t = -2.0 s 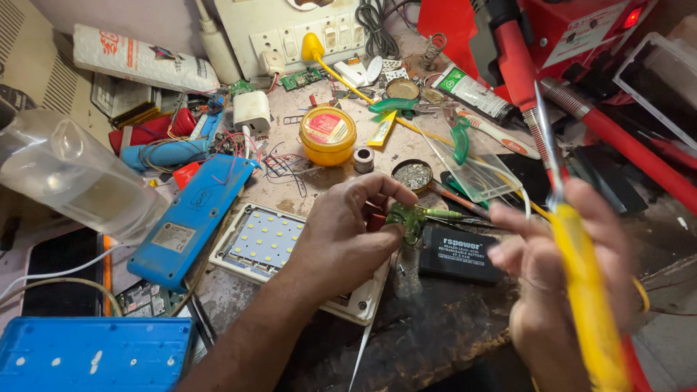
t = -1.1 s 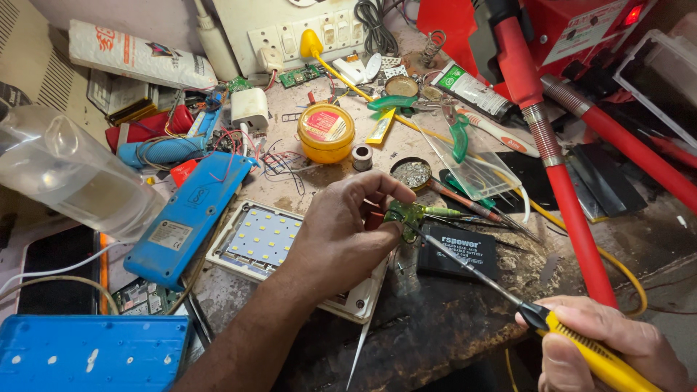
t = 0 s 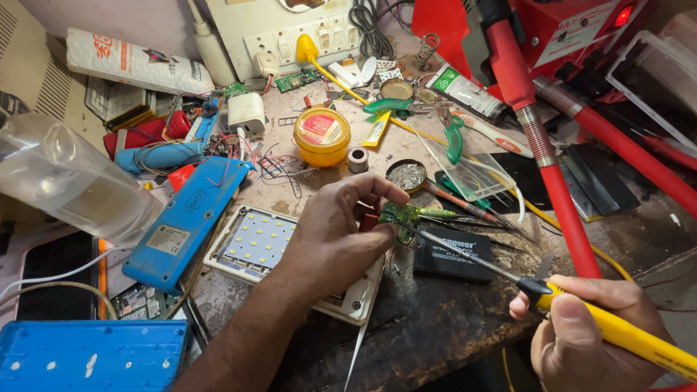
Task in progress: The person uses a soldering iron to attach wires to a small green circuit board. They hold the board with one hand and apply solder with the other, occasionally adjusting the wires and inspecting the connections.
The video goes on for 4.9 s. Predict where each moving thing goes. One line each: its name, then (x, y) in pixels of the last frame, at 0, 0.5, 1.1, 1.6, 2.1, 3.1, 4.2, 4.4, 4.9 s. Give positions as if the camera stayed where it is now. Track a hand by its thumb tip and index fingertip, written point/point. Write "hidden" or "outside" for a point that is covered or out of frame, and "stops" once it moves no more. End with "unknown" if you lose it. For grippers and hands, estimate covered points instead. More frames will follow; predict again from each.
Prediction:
yellow soldering iron: (555, 297) (554, 296) (554, 295) (555, 296) (646, 241) (449, 51) (456, 50) stops
green and tan circuit board with wires: (400, 221) (399, 220) (399, 220) (400, 220) (400, 220) (396, 222) (389, 231) (389, 234) (381, 225)
black rechargeable battery: (453, 255) (453, 255) (453, 255) (453, 255) (453, 255) (453, 255) (453, 255) (453, 255) (437, 258)
left hand: (393, 233)/(402, 210) (394, 233)/(402, 209) (394, 233)/(403, 208) (393, 233)/(401, 209) (397, 232)/(403, 210) (397, 257)/(396, 202) (387, 261)/(392, 207) (384, 263)/(389, 214) (387, 249)/(376, 199)
right hand: (576, 294)/(567, 297) (573, 291)/(568, 296) (572, 293)/(567, 287) (575, 290)/(568, 290) (681, 253)/(658, 250) (431, 78)/(468, 30) (412, 245)/(416, 233) (415, 235)/(423, 226) (417, 294)/(419, 215)

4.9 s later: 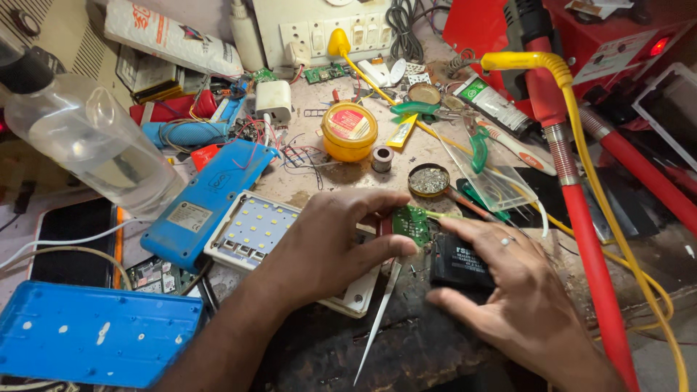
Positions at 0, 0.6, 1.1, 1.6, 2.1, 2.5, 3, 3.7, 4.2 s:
green and tan circuit board with wires: (411, 224) (402, 213) (401, 216) (405, 227) (413, 224) (406, 216) (407, 221) (411, 229) (411, 231)
black rechargeable battery: (462, 262) (474, 240) (463, 240) (481, 217) stops
left hand: (417, 248)/(407, 198) (385, 192)/(363, 226) (386, 191)/(393, 196) (394, 198)/(400, 210) (394, 200)/(388, 209) (382, 192)/(378, 198) (382, 196)/(376, 201) (415, 284)/(407, 197) (404, 285)/(404, 203)
right hand: (435, 296)/(448, 219) (494, 245)/(488, 186) (482, 258)/(466, 208) (451, 253)/(473, 205) (429, 260)/(452, 248) (439, 269)/(445, 245) (437, 270)/(446, 242) (444, 243)/(455, 229) (448, 251)/(458, 233)

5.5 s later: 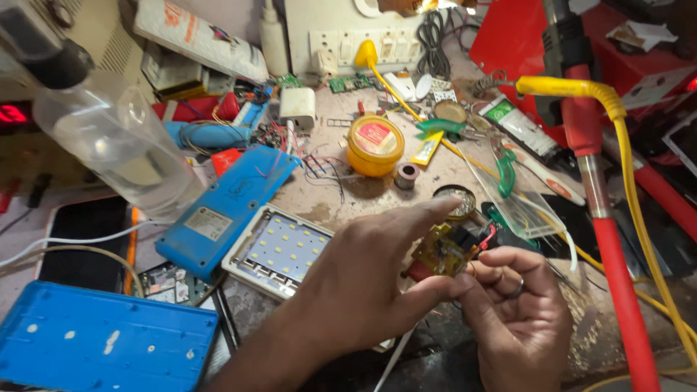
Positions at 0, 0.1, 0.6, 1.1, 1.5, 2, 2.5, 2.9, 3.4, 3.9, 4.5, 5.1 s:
green and tan circuit board with wires: (444, 253) (448, 249) (460, 245) (464, 244) (464, 240) (452, 241) (455, 245) (466, 249) (428, 278) stops
small circuit board with blue component: hidden hidden hidden hidden hidden hidden hidden hidden hidden (272, 81) (286, 77) (328, 94)
left hand: (470, 284)/(468, 191) (444, 290)/(434, 225) (437, 275)/(460, 256) (441, 297)/(436, 282) (443, 294)/(431, 285) (445, 292)/(433, 286) (445, 291)/(438, 279) (455, 285)/(450, 272) (418, 222)/(414, 214) (380, 199)/(363, 210) (333, 170)/(318, 154) (381, 207)/(376, 187)
right hand: (466, 282)/(489, 254) (469, 280)/(490, 256) (469, 279)/(491, 252) (471, 281)/(489, 243) (472, 284)/(488, 240) (465, 285)/(476, 242) (460, 286)/(472, 237) (463, 289)/(485, 240) (466, 166)/(481, 117) (273, 101)/(270, 79) (305, 68)/(301, 58) (338, 90)/(337, 86)

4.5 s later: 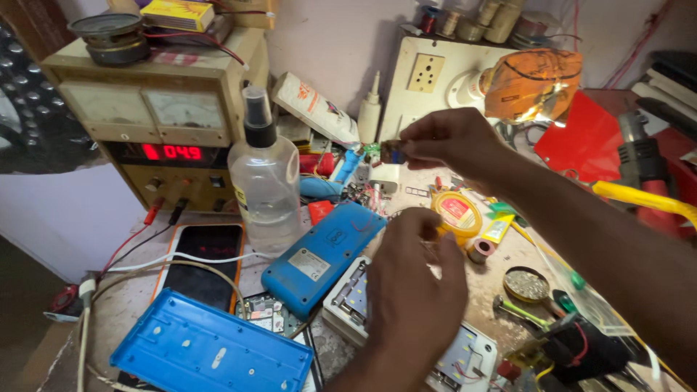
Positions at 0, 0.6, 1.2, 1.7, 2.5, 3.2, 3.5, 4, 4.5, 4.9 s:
tan circuit board with black socket and brown capacitor: hidden hidden hidden hidden hidden hidden hidden (444, 195) (437, 179) (458, 218)
round yellow tub with red label: (455, 217) (455, 217) (455, 217) (455, 217) (455, 217) (455, 217) (455, 217) (487, 220) (493, 219) (493, 219)
small circuit board with blue component: (392, 152) (420, 169) hidden hidden hidden hidden hidden hidden hidden hidden
left hand: (449, 241)/(433, 225) (491, 281)/(486, 261) (497, 295)/(475, 290) (508, 307)/(485, 304) (401, 235)/(418, 228) (198, 175)/(267, 173) (294, 161)/(335, 176) (334, 168)/(364, 188) (393, 181)/(402, 197) (457, 224)/(467, 216)
right hand: (412, 148)/(407, 139) (431, 168)/(428, 164) (366, 141)/(358, 136) (361, 174)/(358, 172) (446, 174)/(432, 163) (387, 199)/(360, 181) (411, 175)/(381, 143) (468, 228)/(464, 200) (432, 179)/(443, 177) (498, 258)/(479, 244)

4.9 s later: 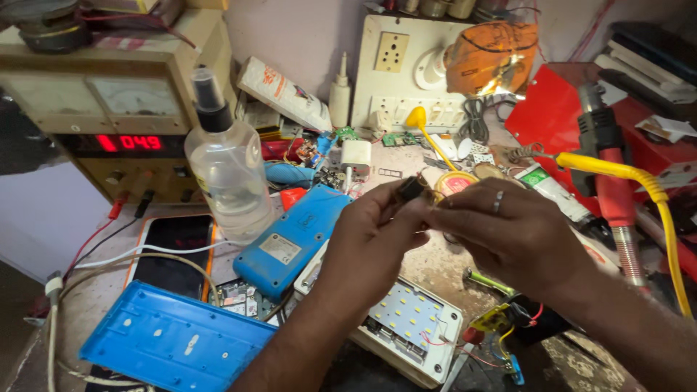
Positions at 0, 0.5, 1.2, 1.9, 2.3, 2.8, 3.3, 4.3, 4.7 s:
tan circuit board with black socket and brown capacitor: (417, 193) (427, 204) (432, 208) (481, 245) (490, 254) (481, 237) (483, 254) (486, 236) (480, 230)
left hand: (417, 199)/(429, 191) (414, 204)/(433, 199) (414, 206)/(433, 204) (456, 237)/(470, 229) (461, 243)/(471, 232) (452, 239)/(452, 215) (456, 255)/(450, 213) (452, 260)/(453, 205) (500, 332)/(481, 308)
right hand: (457, 230)/(438, 216) (473, 231)/(465, 187) (481, 218)/(477, 210) (507, 264)/(507, 226) (521, 250)/(518, 236) (508, 260)/(511, 248) (504, 269)/(507, 252) (518, 248)/(508, 218) (496, 246)/(494, 225)

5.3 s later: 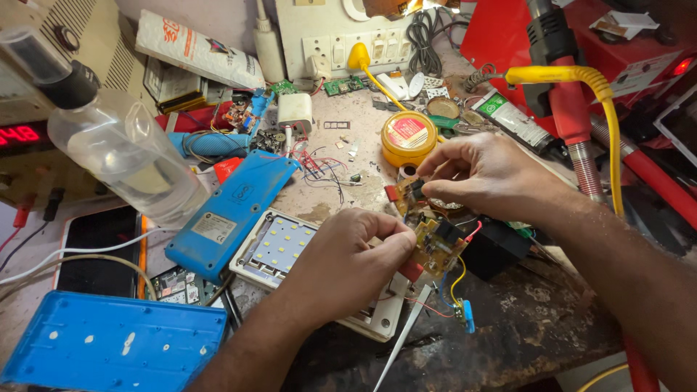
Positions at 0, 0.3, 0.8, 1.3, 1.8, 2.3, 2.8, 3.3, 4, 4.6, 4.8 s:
green and tan circuit board with wires: (436, 248) (434, 246) (436, 249) (437, 255) (439, 260) (437, 254) (438, 254) (441, 255) (450, 255) stops
left hand: (409, 238)/(413, 261) (409, 237)/(414, 261) (411, 241)/(413, 269) (411, 250)/(407, 273) (413, 248)/(409, 272) (412, 240)/(415, 266) (414, 245)/(419, 266) (417, 245)/(419, 263) (429, 248)/(432, 236) (415, 261)/(437, 230) (419, 261)/(440, 232)
right hand: (426, 190)/(421, 181) (467, 178)/(464, 164) (445, 301)/(452, 271) (446, 291)/(451, 275) (448, 292)/(455, 279) (461, 285)/(471, 261) (462, 281)/(470, 258) (469, 282)/(478, 251) (477, 273)/(495, 245) (482, 275)/(505, 246) (486, 274)/(510, 249)

